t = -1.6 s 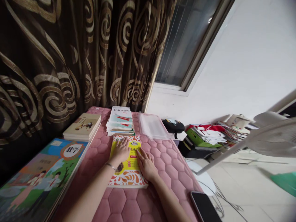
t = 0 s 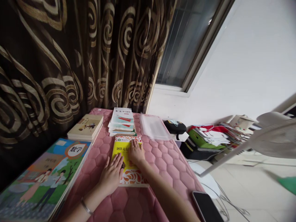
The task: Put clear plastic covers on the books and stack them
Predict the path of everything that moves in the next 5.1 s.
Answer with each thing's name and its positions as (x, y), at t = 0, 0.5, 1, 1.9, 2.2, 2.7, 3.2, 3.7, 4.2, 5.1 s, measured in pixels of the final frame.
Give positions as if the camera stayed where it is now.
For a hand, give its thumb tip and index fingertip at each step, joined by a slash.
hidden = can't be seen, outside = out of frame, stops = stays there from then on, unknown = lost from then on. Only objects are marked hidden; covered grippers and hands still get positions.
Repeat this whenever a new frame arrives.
left hand: (122, 168)/(124, 158) (121, 168)/(124, 158) (111, 185)/(114, 169) (108, 180)/(114, 169) (114, 182)/(120, 173) (119, 181)/(124, 177) (107, 180)/(112, 175) (106, 181)/(112, 175) (121, 180)/(128, 179) (107, 180)/(112, 179)
right hand: (130, 148)/(131, 141) (138, 169)/(137, 158) (141, 183)/(142, 166) (142, 186)/(142, 166) (138, 188)/(136, 171) (131, 183)/(131, 175) (147, 182)/(144, 178) (148, 182)/(144, 178) (132, 183)/(133, 173) (146, 183)/(143, 177)

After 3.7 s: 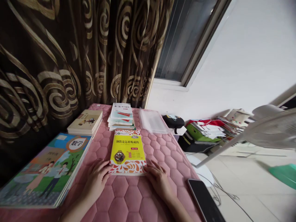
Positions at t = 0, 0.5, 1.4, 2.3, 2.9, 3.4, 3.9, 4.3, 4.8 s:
yellow book with orange and white patterned borders: (128, 150) (127, 151) (128, 150) (129, 152) (126, 158) (129, 151) (128, 145) stops
left hand: (106, 172)/(112, 167) (121, 171)/(128, 170) (108, 171)/(112, 170) (108, 174)/(113, 163) (98, 161)/(101, 152) (103, 147)/(105, 145) (107, 145)/(108, 141) (108, 145)/(110, 143) (107, 150)/(110, 147)
right hand: (147, 172)/(143, 168) (132, 173)/(132, 164) (145, 173)/(142, 167) unknown

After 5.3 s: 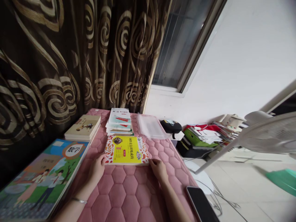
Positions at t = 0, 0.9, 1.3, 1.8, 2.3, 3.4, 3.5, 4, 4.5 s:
left hand: (104, 158)/(108, 155) (106, 162)/(108, 157) (116, 163)/(119, 158) (114, 162)/(117, 160) (103, 162)/(108, 160) (108, 161)/(111, 160) (105, 161)/(108, 160) (102, 161)/(106, 161) (121, 163)/(109, 153)
right hand: (150, 159)/(148, 164) (146, 163)/(146, 160) (138, 162)/(139, 157) (137, 162)/(136, 159) (148, 162)/(145, 160) (144, 162)/(143, 157) (147, 162)/(145, 158) (150, 162)/(146, 159) (131, 164)/(139, 154)

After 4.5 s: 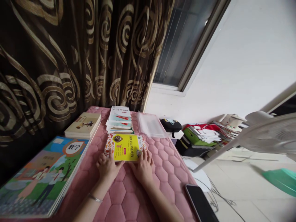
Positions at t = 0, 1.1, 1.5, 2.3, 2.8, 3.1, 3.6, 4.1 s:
yellow book with orange and white patterned borders: (126, 147) (126, 148) (125, 148) (126, 159) (125, 154) stops
left hand: (121, 160)/(109, 150) (105, 162)/(106, 156) (118, 174)/(116, 166) (111, 151)/(113, 144) (111, 149)/(113, 146) (111, 165)/(115, 163) (120, 175)/(120, 169) (107, 175)/(110, 174)
right hand: (131, 161)/(140, 152) (133, 141)/(132, 137) (129, 136)/(131, 135) (140, 154)/(139, 157) (140, 152)/(139, 155) (140, 159)/(139, 155) (130, 181)/(128, 171) (143, 179)/(140, 174)

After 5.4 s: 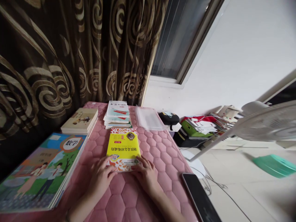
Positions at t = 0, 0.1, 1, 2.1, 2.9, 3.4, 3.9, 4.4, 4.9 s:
yellow book with orange and white patterned borders: (123, 148) (123, 148) (124, 150) (127, 151) (125, 141) stops
left hand: (113, 170)/(114, 173) (108, 169)/(109, 172) (106, 172)/(107, 171) (103, 143)/(103, 136) unknown
right hand: (134, 171)/(131, 168) (139, 170)/(136, 167) (130, 132)/(130, 131) (149, 149)/(151, 156) (146, 144)/(146, 150) (145, 144)/(146, 149) (131, 153)/(129, 151) (140, 154)/(139, 152) (148, 152)/(144, 150)

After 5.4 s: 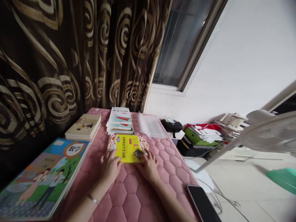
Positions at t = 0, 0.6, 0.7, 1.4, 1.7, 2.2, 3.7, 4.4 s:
yellow book with orange and white patterned borders: (128, 148) (128, 149) (128, 149) (127, 149) (128, 149) (127, 150) (126, 157) (126, 157)
left hand: (119, 161)/(120, 162) (108, 161)/(109, 159) (106, 161)/(108, 159) (106, 161)/(109, 158) (106, 160)/(108, 158) (106, 161)/(109, 159) (116, 151)/(119, 149) (130, 178)/(134, 169)
right hand: (138, 163)/(139, 155) (147, 162)/(145, 158) (149, 161)/(146, 158) (150, 162)/(146, 158) (149, 156)/(147, 155) (133, 138)/(135, 137) (139, 155)/(140, 158) (143, 155)/(140, 156)

